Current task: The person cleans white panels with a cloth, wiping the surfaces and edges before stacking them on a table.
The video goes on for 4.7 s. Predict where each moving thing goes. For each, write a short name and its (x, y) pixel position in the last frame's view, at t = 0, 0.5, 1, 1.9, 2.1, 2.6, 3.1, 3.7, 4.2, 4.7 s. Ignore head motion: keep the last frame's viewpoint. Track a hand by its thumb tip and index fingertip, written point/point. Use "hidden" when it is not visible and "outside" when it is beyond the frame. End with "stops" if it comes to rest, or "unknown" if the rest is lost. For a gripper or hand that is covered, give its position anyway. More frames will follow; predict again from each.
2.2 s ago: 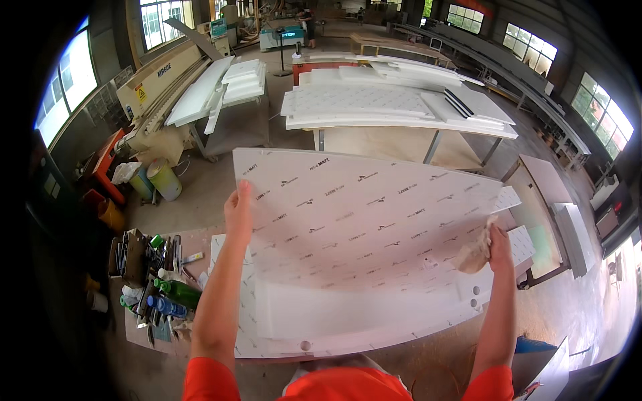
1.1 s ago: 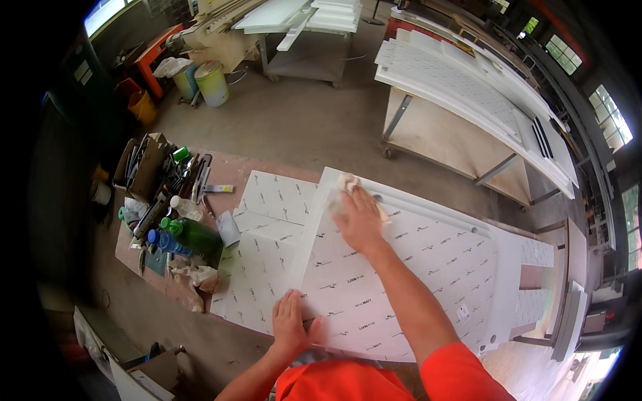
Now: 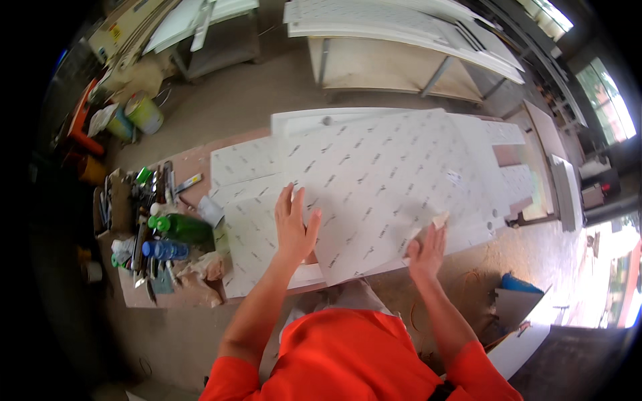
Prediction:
beige wiping cloth: (433, 225) (448, 206) (462, 187) (497, 268) (516, 259) (534, 264) (559, 264) (567, 240) (579, 236) (567, 181)
white panel with printed film: (369, 192) (422, 175) (419, 175) (493, 216) (525, 226) (552, 231) (573, 216) (577, 198) (579, 193) (590, 187)
left hand: (316, 216)/(300, 193) (320, 217)/(305, 187) (310, 218)/(298, 187) (371, 190)/(359, 172) (409, 191)/(412, 172) (499, 188)/(491, 181) (535, 174)/(531, 175) (556, 165)/(553, 164) (561, 176)/(561, 166) (568, 190)/(565, 190)
right hand: (399, 246)/(419, 228) (432, 226)/(448, 209) (444, 205)/(459, 191) (505, 259)/(495, 272) (520, 255)/(508, 269) (537, 261)/(527, 270) (564, 261)/(559, 261) (570, 238)/(568, 239) (581, 234)/(579, 234) (571, 183)/(569, 177)

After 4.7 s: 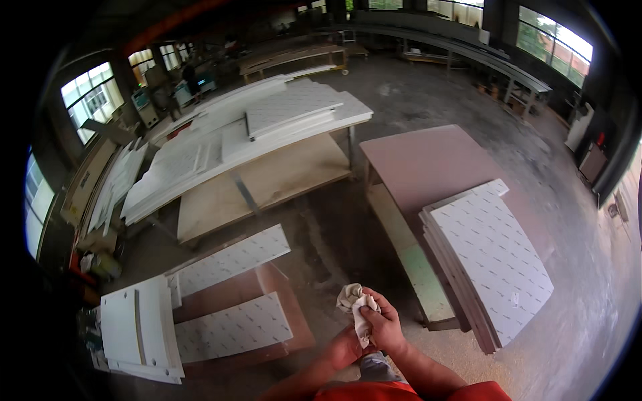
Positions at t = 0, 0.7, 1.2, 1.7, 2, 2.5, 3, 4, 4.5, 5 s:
beige wiping cloth: (356, 306) outside (138, 392) (121, 356) (122, 360) (108, 359) (96, 339) (99, 340) (105, 336) (105, 308)
left hand: (356, 328)/(373, 318) outside outside outside outside (115, 384)/(115, 382) (87, 334)/(91, 335) (107, 349)/(98, 334) (94, 340)/(89, 335) (97, 343)/(92, 340)
right hand: (363, 310)/(360, 292) outside/(149, 387) (134, 386)/(133, 388) (124, 363)/(117, 350) (125, 364)/(119, 357) (105, 356)/(106, 354) (92, 331)/(93, 333) (98, 335)/(98, 334) (106, 340)/(105, 333) (106, 319)/(106, 307)

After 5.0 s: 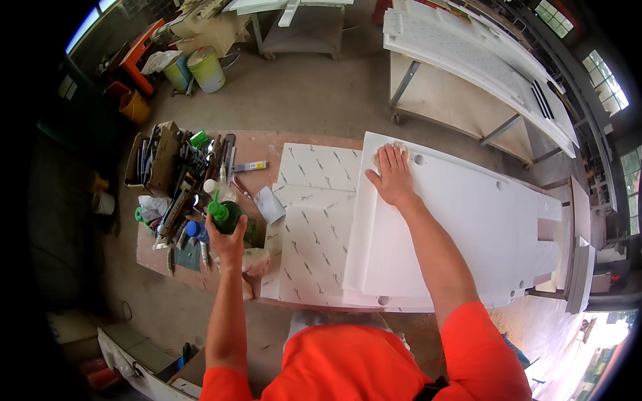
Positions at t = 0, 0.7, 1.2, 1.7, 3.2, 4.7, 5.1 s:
beige wiping cloth: (389, 155) (373, 253) (385, 281) (422, 283) (489, 288) (508, 196) (501, 184)
left hand: (242, 218)/(213, 206) (256, 253)/(224, 241) (291, 251)/(266, 230) (344, 246)/(335, 217) (377, 266)/(379, 242) (372, 270)/(370, 248) (372, 271)/(367, 250)
right hand: (366, 175)/(381, 150) (346, 296)/(358, 257) (366, 300)/(373, 286) (393, 294)/(410, 280) (471, 281)/(489, 281) (480, 191)/(497, 184) (480, 182)/(493, 175)

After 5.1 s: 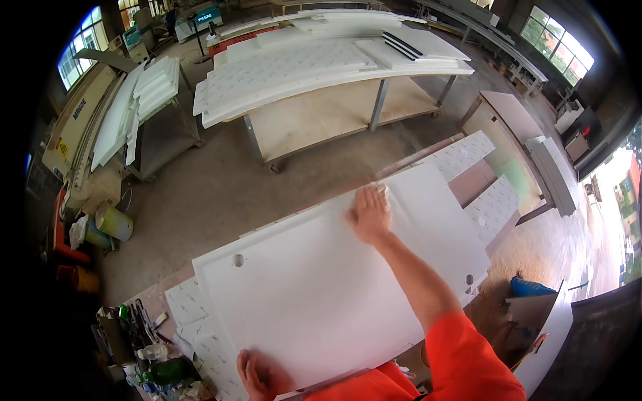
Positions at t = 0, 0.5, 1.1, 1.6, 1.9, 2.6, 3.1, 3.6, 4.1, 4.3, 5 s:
beige wiping cloth: (377, 195) (364, 199) (221, 252) (275, 235) (386, 199) (313, 324) (263, 263) (218, 270) (224, 318) (325, 330) (446, 312)
white panel with printed film: (313, 296) (305, 300) (312, 301) (315, 304) (317, 304) (317, 299) (315, 304) (315, 304) (315, 304) (317, 309) (350, 325)
left hand: (271, 371)/(254, 358) (272, 369)/(255, 357) (278, 367)/(259, 354) (278, 368)/(259, 353) (280, 366)/(261, 351) (275, 368)/(258, 354) (281, 366)/(258, 352) (281, 363)/(255, 350) (277, 366)/(249, 353) (282, 366)/(252, 351) outside/(309, 388)
right hand: (345, 214)/(361, 191) (330, 222)/(345, 196) (210, 285)/(213, 253) (270, 260)/(274, 234) (362, 205)/(380, 188) (320, 334)/(320, 326) (254, 265)/(257, 233) (213, 278)/(211, 244) (232, 331)/(221, 303) (326, 330)/(328, 310) (454, 306)/(461, 298)

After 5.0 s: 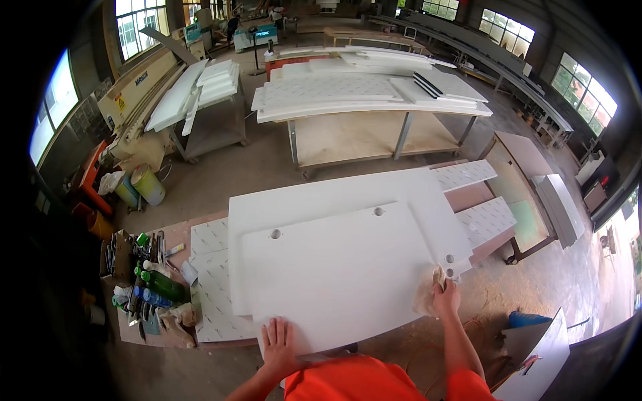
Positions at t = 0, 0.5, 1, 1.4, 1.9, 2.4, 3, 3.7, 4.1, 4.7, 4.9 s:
beige wiping cloth: (429, 291) (498, 288) (453, 307) (408, 263) (420, 219) (339, 199) (333, 193) (284, 306) (290, 319) (470, 243) (435, 238)
white panel with printed film: (341, 283) (369, 289) (368, 204) (356, 243) (356, 232) (365, 228) (346, 229) (343, 241) (349, 247) (360, 244) (364, 252)
left hand: (310, 359)/(289, 326) (270, 333)/(285, 315) (325, 128)/(303, 139) (306, 199)/(300, 193) (305, 227)/(300, 208) (302, 223)/(290, 202) (298, 253)/(294, 251) (275, 322)/(299, 323) (254, 313)/(285, 313) (271, 321)/(277, 324) (268, 318)/(278, 320)
right hand: (437, 284)/(445, 281) (501, 288)/(496, 281) (464, 297)/(463, 291) (403, 272)/(404, 255) (407, 230)/(418, 214) (312, 208)/(313, 192) (310, 206)/(319, 185) (286, 334)/(275, 313) (297, 346)/(293, 321) (468, 252)/(469, 242) (437, 251)/(437, 240)

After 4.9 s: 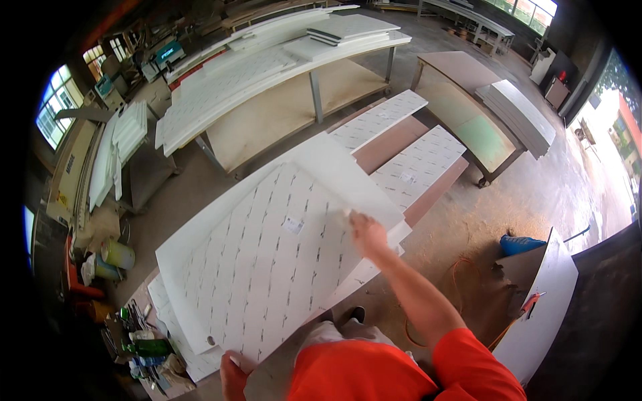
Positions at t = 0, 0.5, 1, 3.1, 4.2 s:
beige wiping cloth: (350, 216) (418, 225) (534, 234) hidden (360, 235)
white panel with printed film: (276, 261) (315, 244) (462, 187) (513, 118) hidden
left hand: (225, 349)/(236, 347) (222, 299)/(228, 300) (376, 162)/(376, 167) (460, 211)/(455, 216) (401, 334)/(400, 332)
right hand: (356, 230)/(354, 217) (411, 224)/(413, 239) (531, 227)/(526, 232) (518, 188)/(519, 189) (366, 236)/(355, 235)

